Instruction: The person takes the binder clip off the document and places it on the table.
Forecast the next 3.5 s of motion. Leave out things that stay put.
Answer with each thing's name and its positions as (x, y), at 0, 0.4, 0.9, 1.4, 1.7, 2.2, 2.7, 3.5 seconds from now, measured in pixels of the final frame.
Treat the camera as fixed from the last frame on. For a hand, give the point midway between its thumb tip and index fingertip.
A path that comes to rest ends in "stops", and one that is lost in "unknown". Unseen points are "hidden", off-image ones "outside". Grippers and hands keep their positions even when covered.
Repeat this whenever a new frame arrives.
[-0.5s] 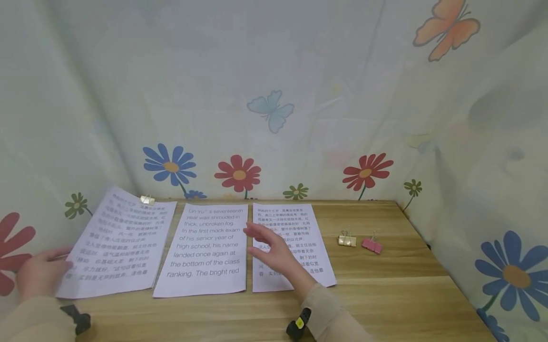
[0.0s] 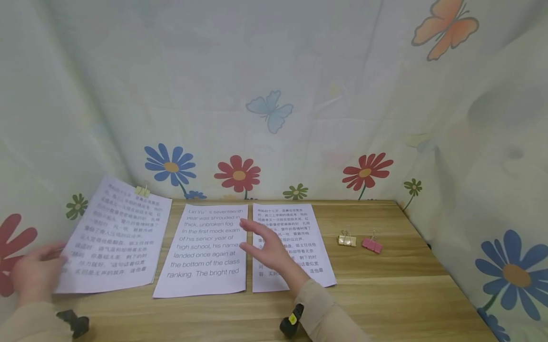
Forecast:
Chinese-text paper document: (116, 236) (117, 222) (119, 202) (133, 188) (134, 189) (133, 190) (164, 196) (199, 198)
yellow binder clip: (143, 191) (143, 177) (141, 151) (149, 136) (148, 135) (146, 136) (182, 142) (218, 143)
left hand: (60, 250) (55, 240) (60, 223) (80, 215) (79, 216) (79, 216) (109, 215) (147, 214)
right hand: (236, 231) (233, 225) (230, 216) (228, 205) (214, 196) (197, 184) (204, 165) (219, 139)

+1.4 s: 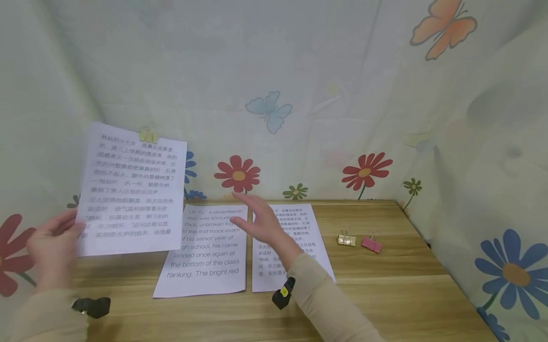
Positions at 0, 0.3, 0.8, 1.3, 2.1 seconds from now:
Chinese-text paper document: (134, 188) (135, 189) (133, 190) (164, 196) (199, 198)
yellow binder clip: (149, 136) (148, 135) (147, 136) (182, 142) (218, 143)
left hand: (80, 215) (80, 216) (80, 216) (110, 214) (147, 214)
right hand: (227, 205) (214, 196) (197, 184) (204, 165) (219, 139)

